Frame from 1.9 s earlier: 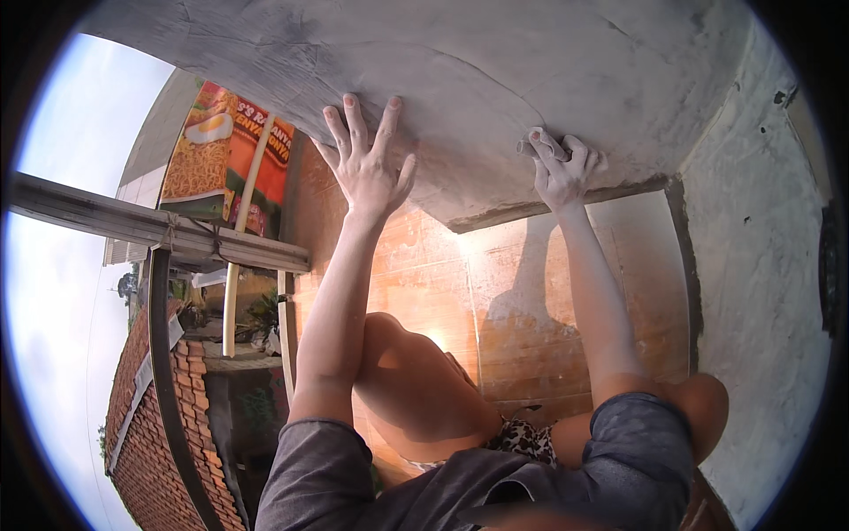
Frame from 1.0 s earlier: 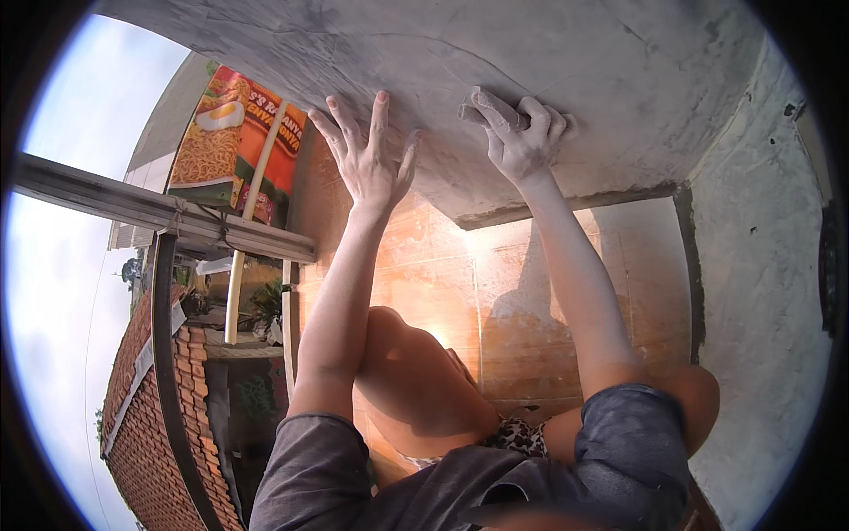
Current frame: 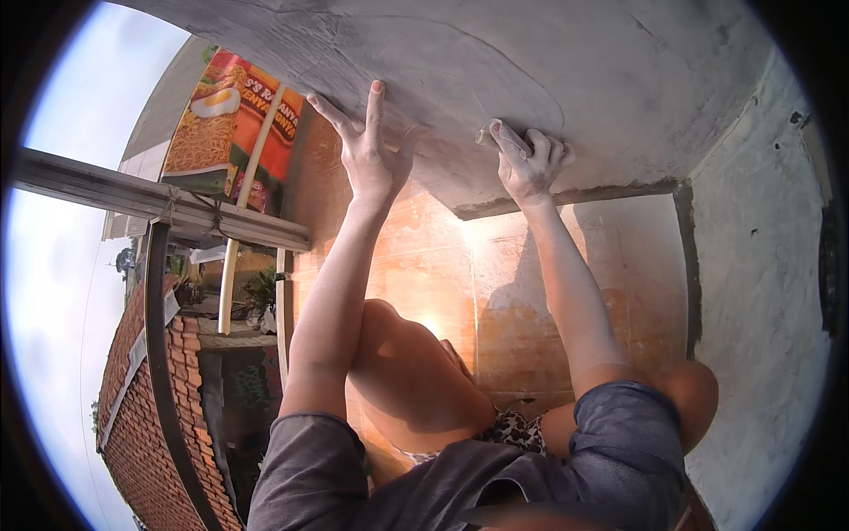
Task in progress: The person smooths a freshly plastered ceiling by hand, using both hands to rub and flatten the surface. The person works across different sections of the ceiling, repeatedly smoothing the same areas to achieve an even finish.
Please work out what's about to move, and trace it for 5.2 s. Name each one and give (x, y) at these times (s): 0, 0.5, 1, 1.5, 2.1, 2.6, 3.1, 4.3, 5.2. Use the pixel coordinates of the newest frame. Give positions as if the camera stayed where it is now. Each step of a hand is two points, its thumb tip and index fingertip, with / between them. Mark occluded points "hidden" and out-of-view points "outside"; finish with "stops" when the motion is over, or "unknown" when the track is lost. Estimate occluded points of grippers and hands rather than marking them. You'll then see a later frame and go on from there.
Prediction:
folded gray sandpaper: (512, 138) (529, 135) (534, 135) (537, 146) (532, 132) (528, 121) (516, 113) (507, 147) (506, 170)
right hand: (498, 133)/(487, 121) (518, 123)/(502, 111) (520, 131)/(507, 118) (522, 135)/(510, 120) (529, 132)/(506, 117) (524, 126)/(508, 112) (523, 130)/(507, 116) (517, 139)/(497, 122) (511, 154)/(490, 143)

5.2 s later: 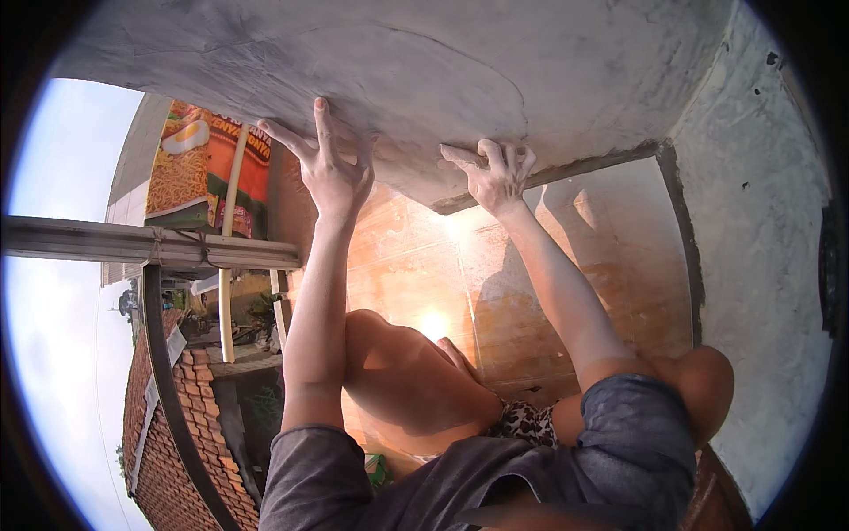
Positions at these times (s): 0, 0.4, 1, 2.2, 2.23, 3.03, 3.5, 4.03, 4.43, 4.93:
folded gray sandpaper: (475, 159) (475, 155) (481, 123) (384, 73) (385, 65) (603, 103) (633, 105) (630, 110) (553, 124) (491, 137)
left hand: (373, 136)/(318, 93) (372, 136)/(320, 94) (371, 136)/(315, 97) (298, 150)/(270, 120) (299, 151)/(270, 119) (307, 56)/(220, 54) (463, 116)/(474, 82) (435, 181)/(462, 167) (265, 120)/(233, 103) (400, 176)/(395, 190)
right hand: (479, 142)/(454, 134) (482, 137)/(458, 129) (461, 128)/(452, 113) (397, 118)/(372, 108) (389, 111)/(363, 100) (587, 102)/(598, 81) (617, 101)/(637, 92) (622, 109)/(633, 96) (538, 128)/(560, 108) (468, 153)/(469, 124)

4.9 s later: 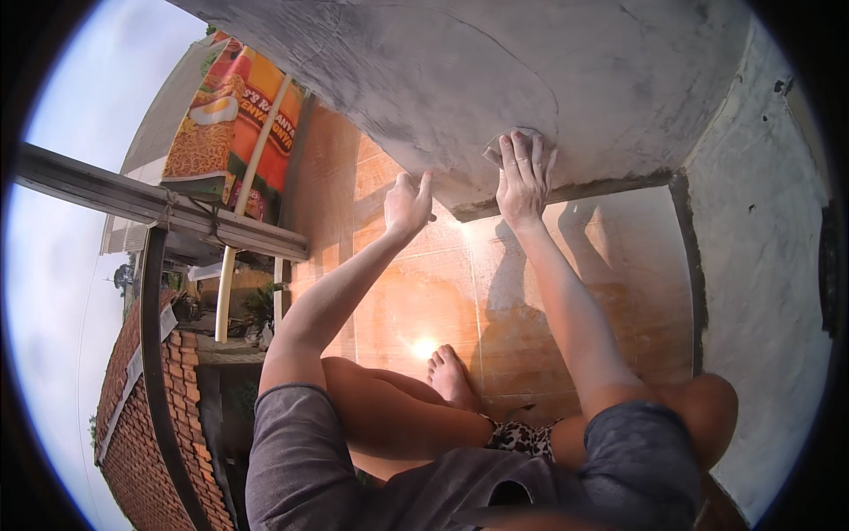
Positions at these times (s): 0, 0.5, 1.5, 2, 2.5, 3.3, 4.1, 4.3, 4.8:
folded gray sandpaper: (520, 146) (521, 141) (481, 116) (455, 118) (483, 113) (325, 17) (478, 56) (459, 41) (513, 113)
left hand: (427, 174)/(419, 189) (480, 174)/(493, 140) (376, 87)/(350, 32) (418, 146)/(397, 78) (504, 155)/(489, 107) (406, 34)/(336, 17) (508, 68)/(434, 32) (498, 55)/(415, 33) (540, 112)/(489, 88)
right hand: (497, 159)/(501, 130) (494, 151)/(503, 122) (447, 139)/(460, 103) (422, 143)/(428, 107) (523, 124)/(504, 101) (639, 53)/(675, 38) (635, 54)/(673, 39) unknown

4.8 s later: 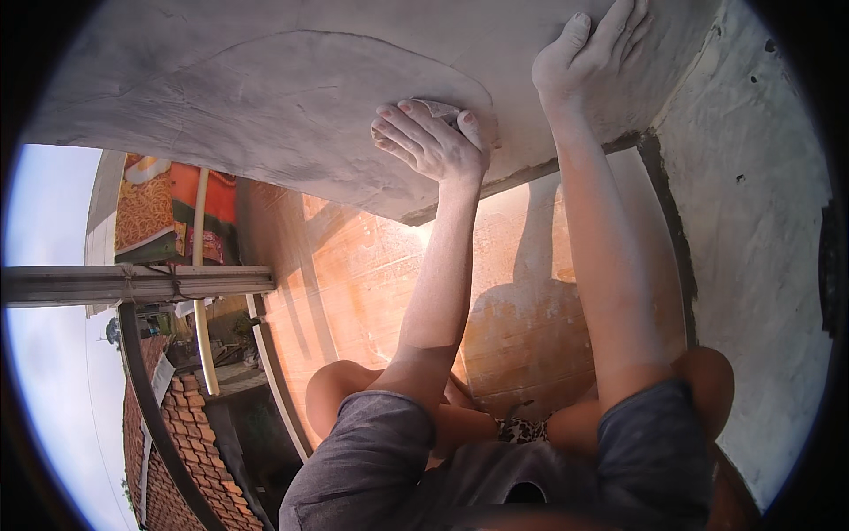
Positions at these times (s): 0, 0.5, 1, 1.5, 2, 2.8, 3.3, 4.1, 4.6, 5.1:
folded gray sandpaper: (435, 118) (487, 135) (467, 113) (325, 34) (434, 30) (473, 88) (489, 101) (473, 70) (329, 86) (338, 88)
left hand: (471, 107)/(397, 97) (505, 115)/(443, 103) (499, 96)/(418, 95) (453, 51)/(359, 52) (484, 64)/(390, 53) (515, 96)/(438, 77) (517, 102)/(442, 78) (514, 94)/(429, 74) (417, 42)/(309, 64) (405, 82)/(326, 85)
right hand: (586, 18)/outside (588, 16)/outside (585, 16)/outside (587, 17)/outside (575, 17)/outside (573, 19)/outside (585, 21)/outside (581, 22)/outside (582, 18)/outside (568, 39)/(616, 11)

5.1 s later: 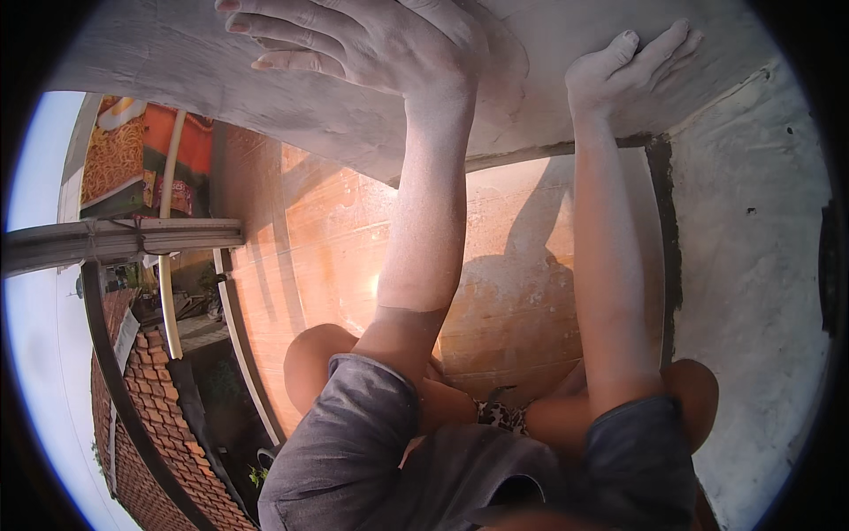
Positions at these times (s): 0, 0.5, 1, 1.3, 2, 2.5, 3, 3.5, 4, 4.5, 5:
folded gray sandpaper: (350, 24) (358, 29) (405, 110) (366, 6) (453, 87) (476, 80) (334, 14) (215, 42) (197, 89) (112, 44) (137, 70)
left hand: (431, 30)/(335, 20) (400, 40)/(305, 48) (418, 97)/(336, 100) (422, 59)/(340, 46) (505, 94)/(492, 43) (526, 80)/(501, 21) (360, 13)/outside (260, 25)/(168, 42) (206, 70)/(151, 99) unknown
right hand: (623, 30)/(677, 20) (623, 29)/(679, 21) (632, 33)/(687, 25) (632, 32)/(676, 21) (630, 31)/(676, 21) (631, 32)/(676, 24) (622, 36)/(655, 20) (617, 40)/(645, 24) (617, 43)/(650, 31) (615, 49)/(649, 33) (603, 50)/(638, 38)

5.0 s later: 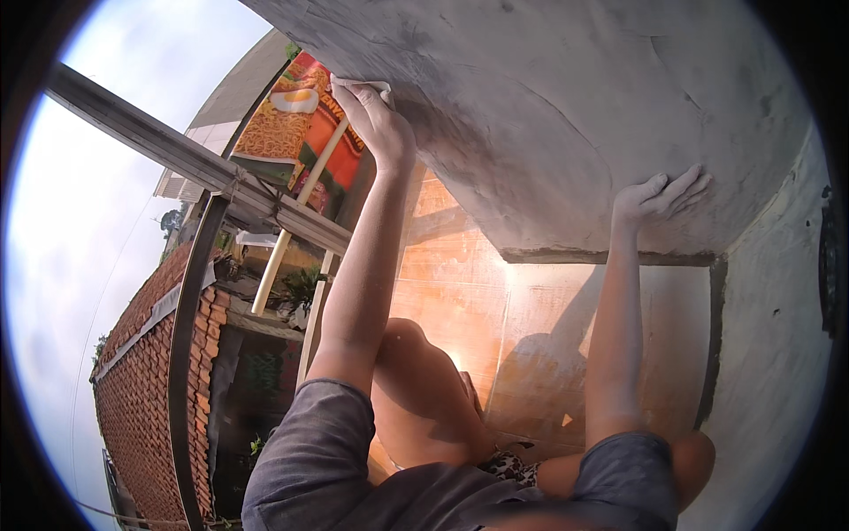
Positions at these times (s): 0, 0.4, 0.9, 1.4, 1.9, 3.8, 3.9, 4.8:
folded gray sandpaper: (367, 89) (412, 140) (402, 123) (457, 193) (466, 195) (477, 218) (478, 213) (475, 211)
left hand: (365, 91)/(347, 69) (403, 130)/(385, 109) (389, 118)/(392, 101) (447, 182)/(444, 173) (458, 186)/(456, 172) (458, 196)/(477, 207) (453, 188)/(474, 201) (452, 197)/(474, 209)

